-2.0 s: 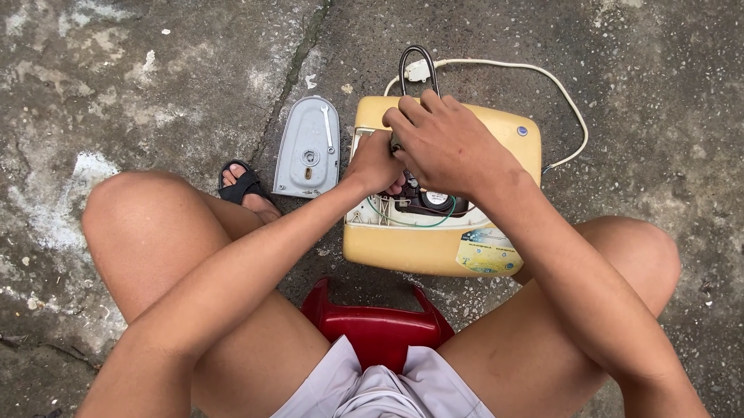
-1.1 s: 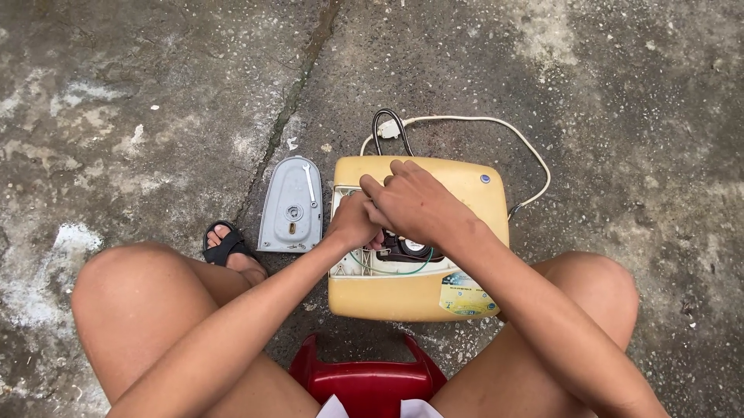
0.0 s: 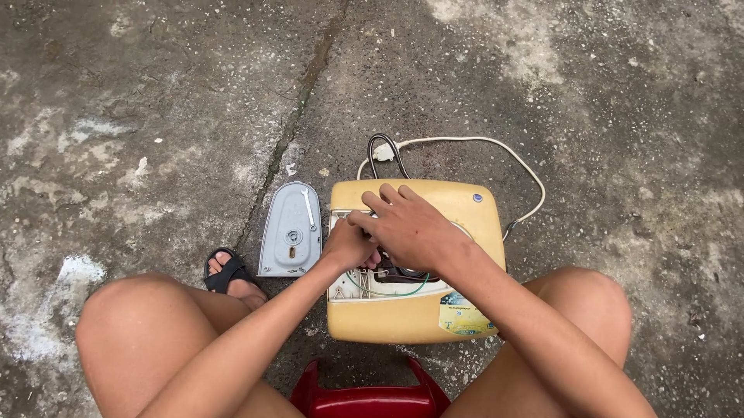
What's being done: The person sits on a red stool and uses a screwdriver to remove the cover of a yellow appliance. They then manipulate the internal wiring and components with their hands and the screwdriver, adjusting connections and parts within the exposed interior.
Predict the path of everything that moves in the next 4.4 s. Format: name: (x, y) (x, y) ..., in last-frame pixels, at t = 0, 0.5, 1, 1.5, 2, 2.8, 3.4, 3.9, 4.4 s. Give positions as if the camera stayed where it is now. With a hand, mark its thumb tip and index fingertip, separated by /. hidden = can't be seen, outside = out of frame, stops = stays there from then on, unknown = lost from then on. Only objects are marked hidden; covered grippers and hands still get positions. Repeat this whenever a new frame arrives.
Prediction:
screwdriver with grey and dark handle: hidden hidden (368, 226) (354, 226) (364, 220) (371, 210) (373, 217) (368, 208) (372, 215)
left hand: (381, 241)/(380, 262) (379, 236)/(378, 259) (375, 243)/(382, 239) (330, 238)/(352, 233) (343, 230)/(359, 240) (349, 221)/(357, 220) (360, 227)/(357, 230) (361, 228)/(356, 231) (364, 231)/(364, 228)
right hand: (373, 242)/(365, 226) (357, 232)/(363, 221) (364, 202)/(397, 210) (359, 216)/(383, 214) (359, 229)/(374, 214) (338, 184)/(342, 200) (351, 190)/(368, 217) (346, 189)/(353, 207) (353, 208)/(365, 212)

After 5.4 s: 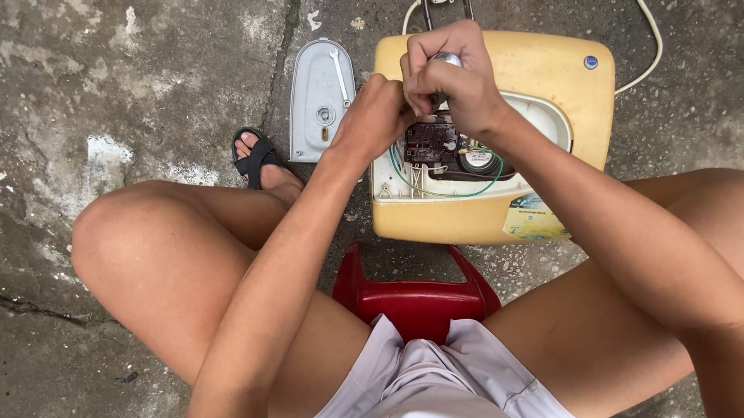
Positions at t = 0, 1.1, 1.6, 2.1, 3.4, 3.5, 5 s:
screwdriver with grey and dark handle: (443, 79) (441, 112) (436, 113) (442, 113) (446, 97) (452, 99) (441, 116)
left hand: (424, 112)/(413, 110) (426, 107)/(455, 113) (426, 115)/(449, 114) (428, 117)/(453, 105) (427, 113)/(444, 97) stops
right hand: (412, 87)/(429, 96) (423, 113)/(451, 132) (428, 112)/(456, 117) (434, 100)/(462, 112) (418, 88)/(441, 92) (430, 91)/(442, 92) (461, 115)/(426, 113)

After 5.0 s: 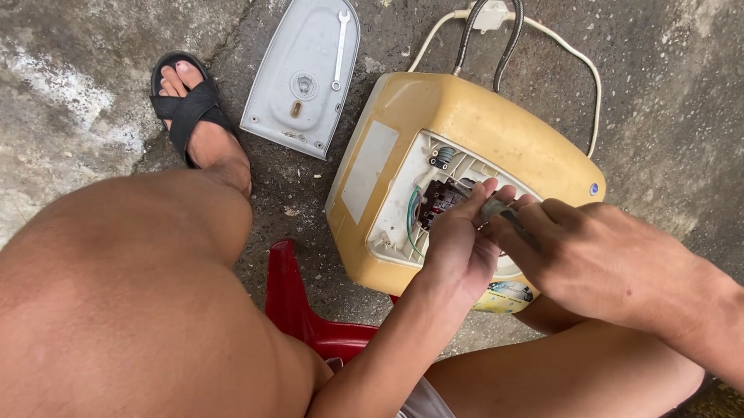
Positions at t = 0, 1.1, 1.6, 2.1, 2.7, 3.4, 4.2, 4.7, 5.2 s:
screwdriver with grey and dark handle: (498, 210) (504, 214) (509, 216) (504, 229) (499, 230) (497, 189) (502, 209) (496, 205) (504, 202)
left hand: (480, 183)/(498, 183) (478, 183)/(489, 182) (460, 186)/(503, 175) (464, 190)/(487, 199) (457, 186)/(478, 201) (465, 166)/(482, 169) (491, 182)/(485, 190) (478, 177)/(472, 166) (474, 161)/(491, 170)
right hand: (538, 240)/(502, 217) (522, 222)/(527, 172) (513, 215)/(499, 228) (506, 237)/(503, 251) (537, 253)/(527, 252) (519, 184)/(519, 200) (526, 246)/(540, 260) (517, 256)/(546, 264) (531, 256)/(544, 256)

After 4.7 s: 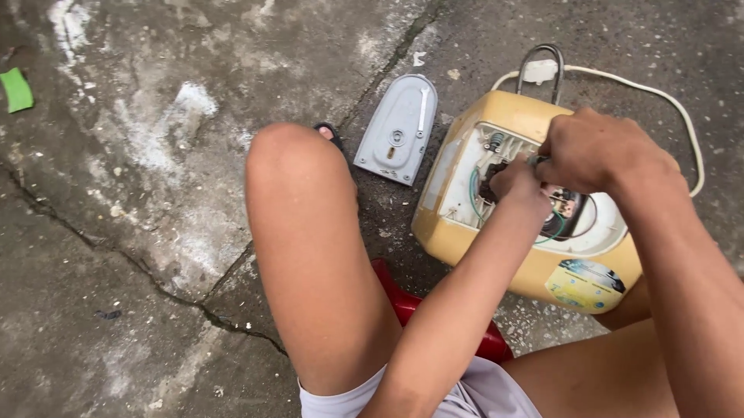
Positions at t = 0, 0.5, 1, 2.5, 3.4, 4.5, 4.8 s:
screwdriver with grey and dark handle: (538, 163) (541, 154) (535, 154) (532, 162) (535, 154) (553, 159) (536, 148)
left hand: (528, 157)/(525, 156) (522, 144)/(539, 150) (528, 154)/(523, 154) (533, 164)/(525, 159) (535, 160)/(519, 160) (509, 164)/(535, 152) (533, 166)/(569, 159)
right hand: (542, 169)/(574, 179) (549, 161)/(567, 168) (539, 159)/(552, 164) (537, 155)/(535, 159) (549, 148)/(539, 161) (553, 164)/(537, 151) (554, 161)/(553, 158)

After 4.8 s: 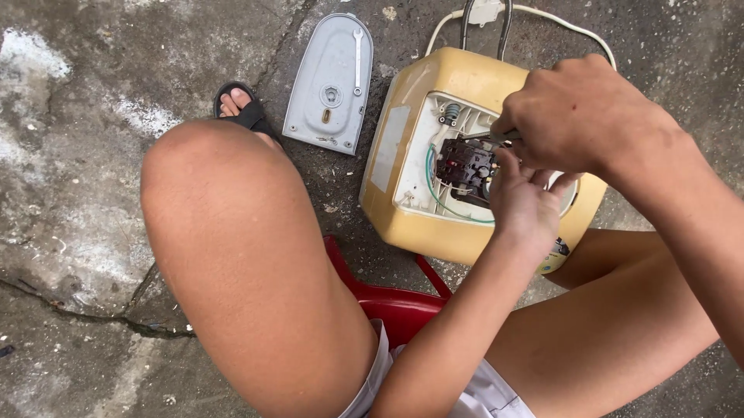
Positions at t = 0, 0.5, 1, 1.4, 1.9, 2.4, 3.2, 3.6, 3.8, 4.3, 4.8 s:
screwdriver with grey and dark handle: (507, 137) (503, 128) (516, 132) (521, 164) (522, 157) (517, 163) (526, 162) (528, 161) (527, 164) (526, 160) (512, 208)
left hand: (495, 146)/(532, 138) (484, 133)/(509, 132) (488, 121)/(511, 124) (477, 156)/(502, 149) (473, 137)/(493, 140) (469, 138)/(488, 141) (477, 136)/(498, 141) (476, 139)/(498, 141) (475, 140)/(497, 142) (476, 144)/(499, 146) (469, 177)/(491, 184)
right hand: (528, 154)/(524, 148) (534, 143)/(545, 142) (527, 125)/(533, 147) (525, 161)/(514, 166) (535, 182)/(525, 146) (539, 196)/(527, 145) (543, 191)/(534, 152) (547, 192)/(532, 146) (548, 196)/(536, 150) (541, 186)/(526, 140) (521, 234)/(521, 188)

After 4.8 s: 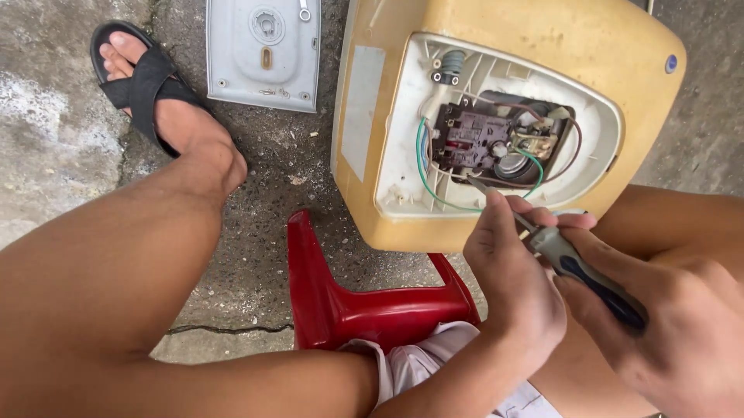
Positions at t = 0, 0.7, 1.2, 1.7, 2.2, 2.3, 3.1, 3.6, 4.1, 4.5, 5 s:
screwdriver with grey and dark handle: (556, 250) (536, 243) (534, 227) (522, 230) (518, 234) (512, 232) (552, 240) (535, 226) (518, 223) (559, 226) (570, 137)
left hand: (490, 195)/(525, 211) (475, 195)/(507, 214) (476, 187)/(508, 208) (471, 198)/(495, 202) (468, 198)/(494, 204) (467, 197)/(494, 203) (471, 184)/(505, 199) (466, 183)/(501, 200) (463, 184)/(497, 192) (498, 162)/(540, 170) (501, 108)/(538, 80)
right hand: (568, 292)/(569, 219) (548, 268)/(531, 230) (547, 245)/(531, 238) (521, 259)/(569, 264) (524, 266)/(537, 204) (561, 256)/(534, 206) (530, 234)/(506, 229) (530, 251)/(520, 211) (564, 249)/(526, 201) (552, 258)/(582, 236) (581, 174)/(577, 124)

